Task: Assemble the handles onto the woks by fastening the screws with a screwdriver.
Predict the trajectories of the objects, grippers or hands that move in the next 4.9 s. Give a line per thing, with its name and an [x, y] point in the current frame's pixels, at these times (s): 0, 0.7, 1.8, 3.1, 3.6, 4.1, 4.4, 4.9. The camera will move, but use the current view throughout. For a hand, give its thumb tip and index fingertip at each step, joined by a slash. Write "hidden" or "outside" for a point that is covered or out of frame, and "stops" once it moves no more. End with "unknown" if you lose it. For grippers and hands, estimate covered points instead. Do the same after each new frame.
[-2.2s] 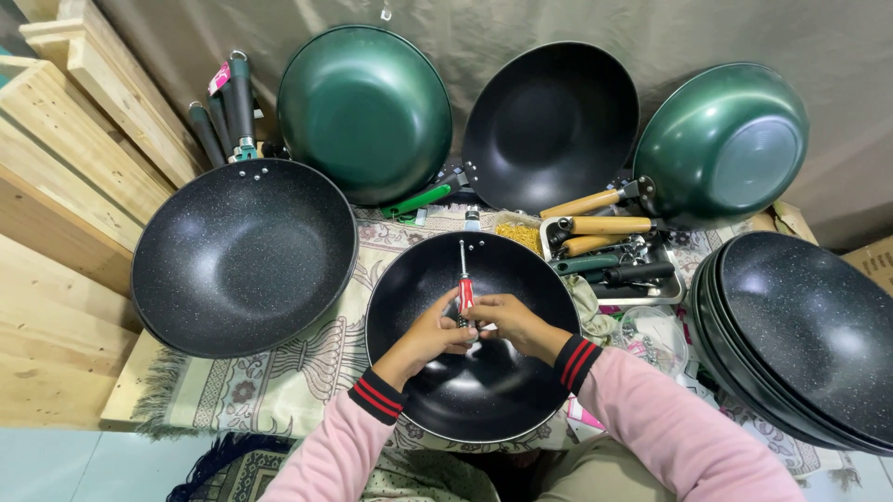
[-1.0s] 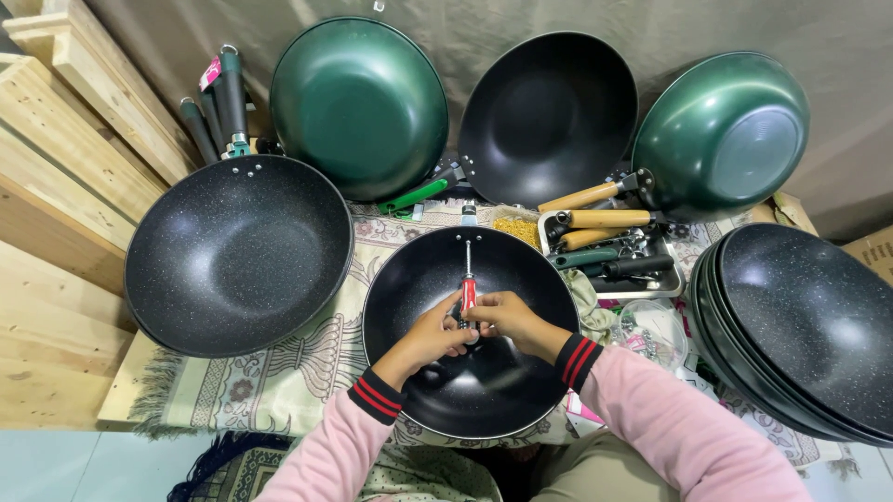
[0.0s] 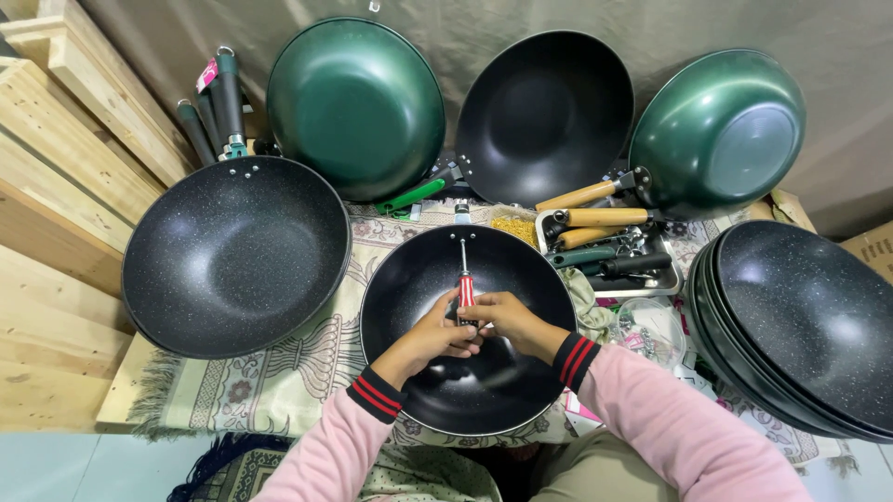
right hand: [457, 312]/[460, 313] [455, 314]/[457, 312] [454, 303]/[458, 307] [458, 305]/[460, 308] [455, 305]/[458, 303] [462, 304]/[466, 296] stops

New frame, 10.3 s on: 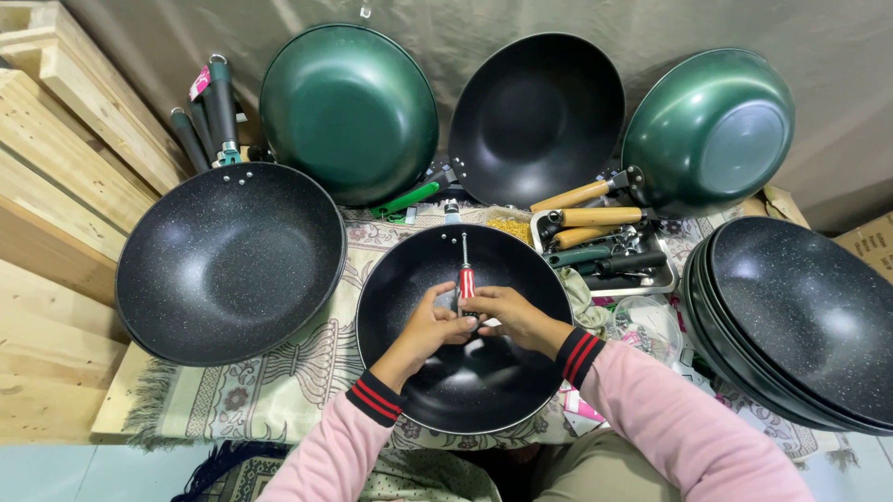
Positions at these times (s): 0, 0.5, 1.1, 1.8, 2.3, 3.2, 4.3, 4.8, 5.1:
red and white screwdriver: [466, 282] [466, 282] [466, 283] [465, 284] [468, 285] [469, 284] [533, 245] [593, 260] [581, 297]
black wok without handle: [463, 329] [463, 329] [463, 329] [463, 329] [463, 329] [463, 329] [463, 329] [480, 318] [473, 339]
left hand: [473, 322]/[453, 286] [479, 327]/[455, 285] [475, 328]/[456, 288] [475, 331]/[457, 290] [478, 330]/[460, 291] [480, 327]/[458, 288] [534, 295]/[521, 248] [569, 300]/[566, 265] [569, 321]/[576, 305]
right hand: [458, 304]/[460, 301] [455, 308]/[461, 297] [458, 310]/[462, 306] [452, 312]/[457, 303] [454, 310]/[458, 299] [453, 306]/[465, 299] [513, 255]/[514, 252] [574, 270]/[588, 267] [571, 304]/[581, 306]

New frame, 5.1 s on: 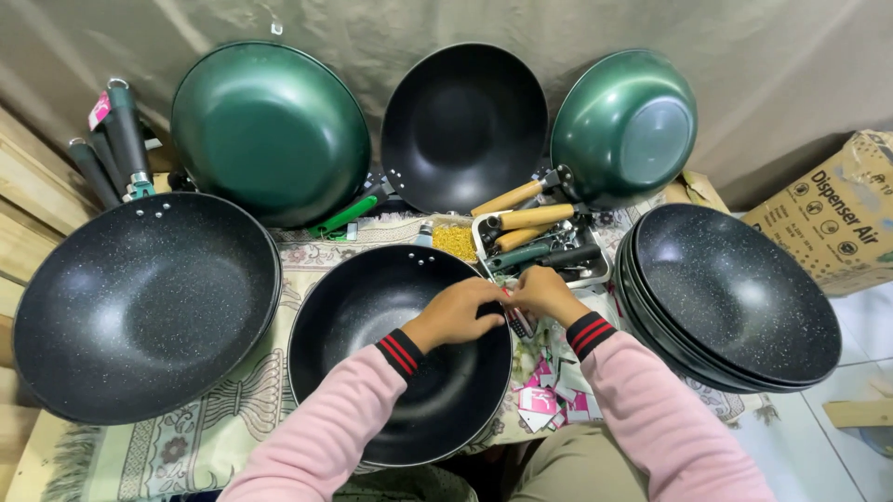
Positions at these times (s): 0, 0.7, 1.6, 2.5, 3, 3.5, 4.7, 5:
red and white screwdriver: [508, 297] [517, 302] [533, 304] stops
black wok without handle: [400, 354] [401, 362] [392, 387] [406, 382] [406, 382] [406, 382] [400, 392] [397, 398]
black wok handle: [569, 257] [569, 257] [569, 257] [563, 252] [484, 234] [458, 228] [514, 238] [514, 244]
left hand: [502, 321]/[507, 304] [455, 264]/[438, 233] [486, 307]/[479, 270] [538, 270]/[540, 246] [470, 219]/[483, 229] [469, 237]/[443, 212] [456, 286]/[440, 281] [468, 282]/[455, 279]
right hand: [506, 303]/[516, 304] [503, 324]/[528, 320] [479, 282]/[482, 286] [557, 264]/[564, 247] [478, 256]/[492, 235] [462, 259]/[475, 238] [506, 228]/[533, 207] [500, 241]/[536, 212]

